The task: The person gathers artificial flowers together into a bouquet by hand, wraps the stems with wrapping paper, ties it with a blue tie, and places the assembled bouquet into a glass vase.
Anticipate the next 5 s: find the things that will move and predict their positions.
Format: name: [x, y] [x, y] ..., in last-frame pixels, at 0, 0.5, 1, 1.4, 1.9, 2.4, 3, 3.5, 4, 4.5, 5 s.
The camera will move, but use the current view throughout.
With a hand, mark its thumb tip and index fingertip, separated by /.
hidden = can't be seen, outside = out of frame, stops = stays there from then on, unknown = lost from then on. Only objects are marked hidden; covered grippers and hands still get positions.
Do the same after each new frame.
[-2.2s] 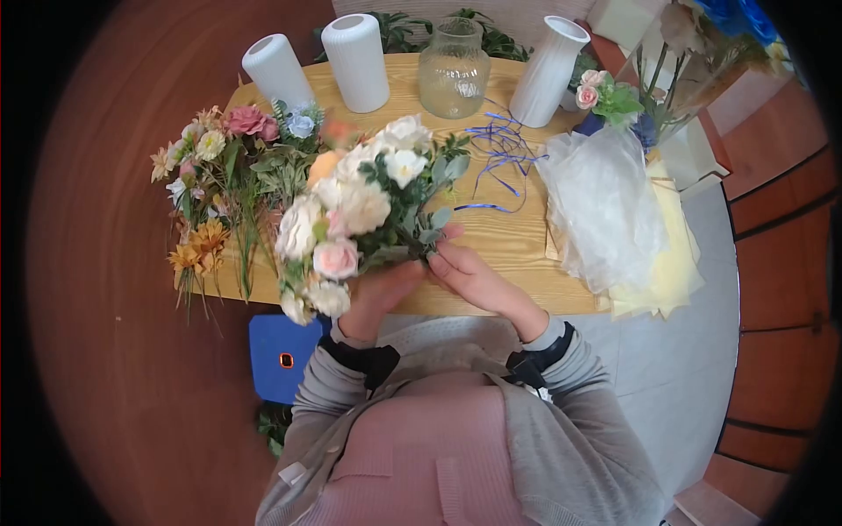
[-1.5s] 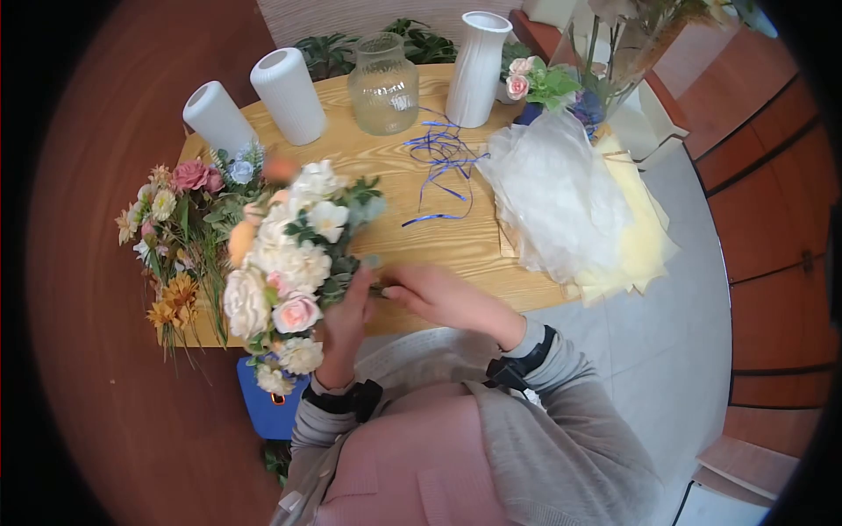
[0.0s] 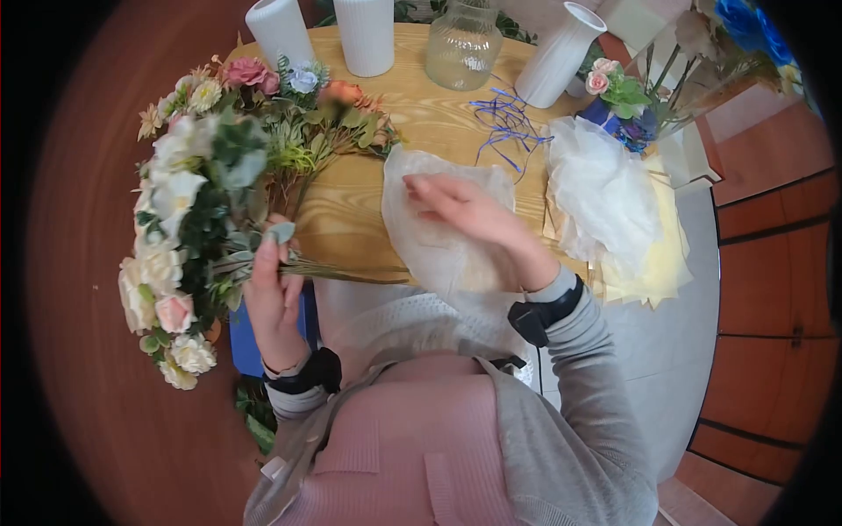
bouquet of white and pink artificial flowers: [210, 243] [246, 214] [240, 214] [330, 191] [400, 165] [417, 143] [368, 191] [362, 177] [360, 180] [346, 175] [321, 174]
sheer white wrapping sheet: [450, 230] [461, 214] [461, 211] [469, 216] [469, 216] [459, 242] [455, 212] [457, 198] [452, 193] [435, 197] [430, 203]
left hand: [265, 236]/[283, 221] [304, 201]/[323, 220] [298, 191]/[318, 201] [385, 180]/[395, 194] [449, 231]/[438, 204] [435, 271]/[441, 209] [404, 283]/[433, 259] [417, 205]/[412, 203] [439, 266]/[432, 259] [401, 195]/[414, 187] [380, 183]/[402, 172]
right hand: [420, 196]/[413, 189] [475, 229]/[468, 197] [427, 258]/[426, 226] [517, 219]/[513, 205] [460, 203]/[475, 198] [473, 193]/[489, 192] [430, 223]/[445, 220] [437, 236]/[426, 216] [435, 220]/[424, 210] [425, 222]/[416, 221] [459, 210]/[460, 174]

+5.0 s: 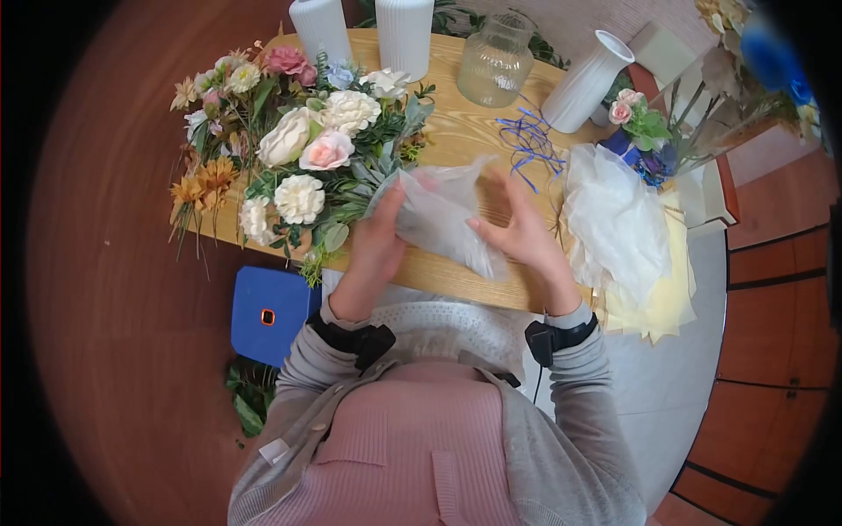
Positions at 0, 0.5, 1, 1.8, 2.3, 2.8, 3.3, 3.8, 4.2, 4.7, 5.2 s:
bouquet of white and pink artificial flowers: [345, 168] [348, 160] [347, 155] [343, 162] [356, 154] [380, 122] [357, 123] [333, 133] [354, 145] stops
sheer white wrapping sheet: [445, 210] [448, 213] [403, 229] [411, 220] [426, 195] [427, 196] [416, 171] [420, 219] [434, 214] [421, 215] [413, 205]
left hand: [400, 184]/[421, 177] [400, 182]/[406, 169] [381, 168]/[418, 166] [386, 188]/[423, 185] [436, 192]/[434, 175] [385, 186]/[384, 176] [424, 172]/[422, 165] [398, 158]/[417, 157] [407, 173]/[424, 161] [354, 164]/[419, 166] [442, 200]/[429, 188]
right hand: [472, 221]/[478, 187] [468, 216]/[453, 199] [435, 265]/[431, 249] [417, 222]/[434, 189] [437, 211]/[444, 193] [424, 186]/[431, 192] [412, 198]/[421, 196] [438, 212]/[429, 190] [453, 190]/[450, 193] [452, 192]/[462, 169] [420, 219]/[439, 194]

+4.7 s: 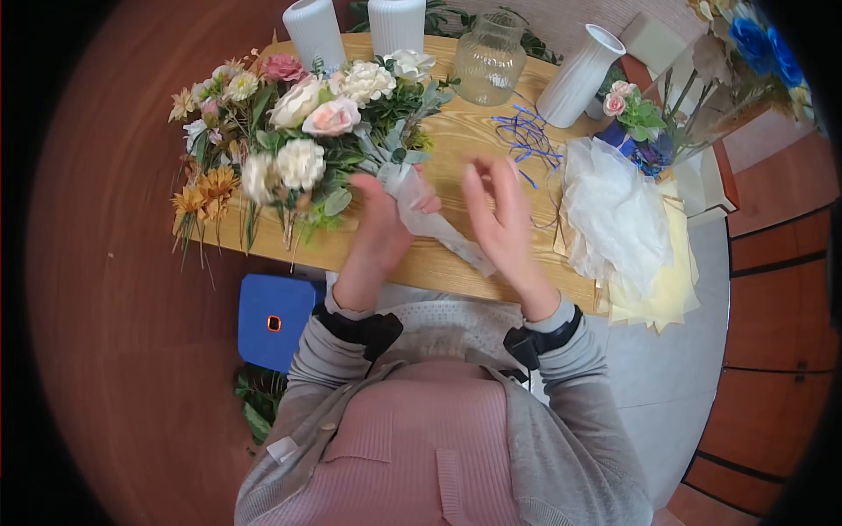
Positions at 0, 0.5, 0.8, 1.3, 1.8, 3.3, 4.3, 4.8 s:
bouquet of white and pink artificial flowers: [353, 142] [355, 147] [356, 143] [369, 139] [350, 156] [353, 221] [337, 238] [323, 245]
sheer white wrapping sheet: [424, 213] [414, 203] [425, 187] [428, 187] [414, 215] [440, 297] [436, 296] [441, 263]
blue ribbon tie: [533, 217] [533, 217] [533, 217] [533, 217] [533, 217] [514, 248] [481, 288] [430, 326]
left hand: [355, 166]/[419, 165] [443, 197]/[429, 186] [438, 185]/[437, 174] [399, 205]/[403, 203] [412, 181]/[431, 191] [411, 238]/[427, 255] [418, 245]/[425, 226] [401, 225]/[420, 236]
right hand: [452, 189]/[461, 166] [422, 217]/[439, 193] [429, 209]/[446, 186] [428, 207]/[443, 202] [414, 233]/[414, 222] [462, 259]/[472, 258] [463, 268]/[468, 273] [441, 298]/[443, 299]

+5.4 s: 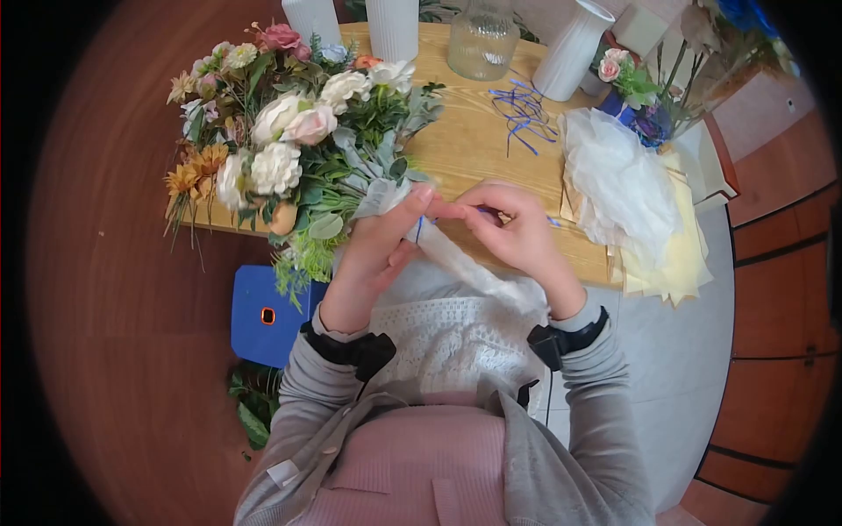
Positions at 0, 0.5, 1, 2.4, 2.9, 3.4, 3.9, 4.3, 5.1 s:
bouquet of white and pink artificial flowers: [329, 164] [310, 186] [336, 159] [299, 193] [360, 143] [396, 118] [415, 115] [389, 133] [389, 133]
sheer white wrapping sheet: [441, 247] [437, 195] [437, 250] [430, 201] [441, 229] [441, 214] [436, 216] [428, 225] [428, 225]
blue ribbon tie: [428, 224] [420, 208] [430, 225] [422, 209] [435, 219] [437, 202] [442, 195] [432, 191] [428, 215]
left hand: [419, 186]/[434, 199] [397, 156]/[410, 156] [427, 187]/[433, 193] [394, 162]/[407, 163] [439, 173]/[453, 176] [437, 170]/[454, 193] [442, 169]/[441, 190] [433, 214]/[425, 196] [412, 204]/[414, 200]
right hand: [460, 214]/[460, 209] [425, 251]/[425, 248] [461, 213]/[456, 223] [428, 253]/[426, 243] [460, 203]/[445, 203] [445, 185]/[440, 186] [452, 185]/[451, 188] [442, 197]/[446, 192] [442, 215]/[442, 207]

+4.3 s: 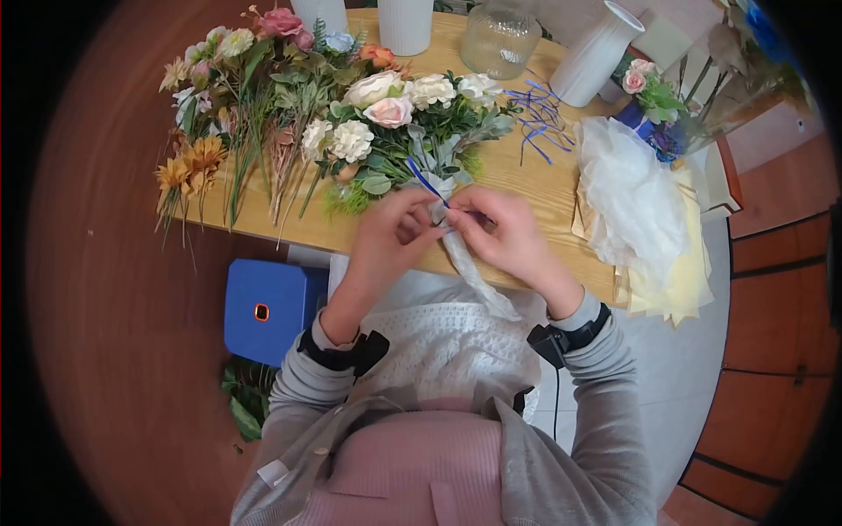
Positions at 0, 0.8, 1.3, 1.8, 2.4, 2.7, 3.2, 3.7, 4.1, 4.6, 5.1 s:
blue ribbon tie: [445, 210] [437, 233] [436, 233] [432, 238] [435, 232] [439, 241] stops
left hand: [441, 230]/[433, 209] [420, 218]/[421, 213] [404, 220]/[404, 230] [417, 244]/[422, 235] [421, 240]/[424, 227] [423, 262]/[414, 251] [428, 275]/[430, 260] [431, 251]/[434, 237] [429, 247]/[433, 236] [414, 253]/[419, 238] [395, 251]/[395, 246]
right hand: [453, 214]/[458, 209] [450, 230]/[451, 221] [464, 210]/[469, 212] [443, 224]/[443, 218] [440, 236]/[436, 228] [448, 236]/[440, 230] [449, 239]/[442, 230] [457, 242]/[450, 231] [451, 243]/[457, 234] [452, 247]/[453, 237] [480, 248]/[478, 243]

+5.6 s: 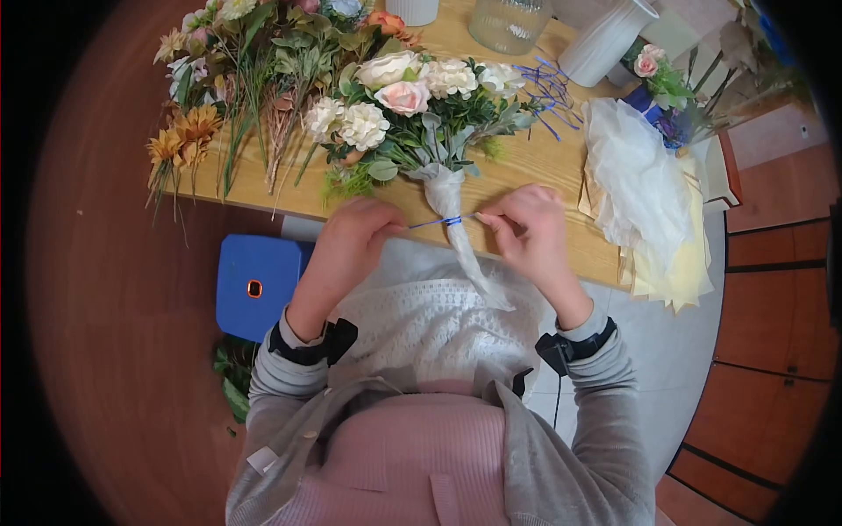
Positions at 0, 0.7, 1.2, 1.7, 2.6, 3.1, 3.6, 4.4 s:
left hand: [392, 228]/[394, 224] [412, 235]/[408, 229] [430, 238]/[432, 230] [436, 231]/[441, 211] [449, 236]/[459, 216] [451, 232]/[453, 219] [439, 232]/[435, 220] [423, 239]/[419, 222]
right hand: [491, 219]/[494, 219] [502, 226]/[501, 205] [484, 228]/[483, 218] [465, 219]/[469, 208] [466, 234]/[465, 222] [468, 233]/[464, 223] [465, 231]/[464, 227] [470, 231]/[471, 231]

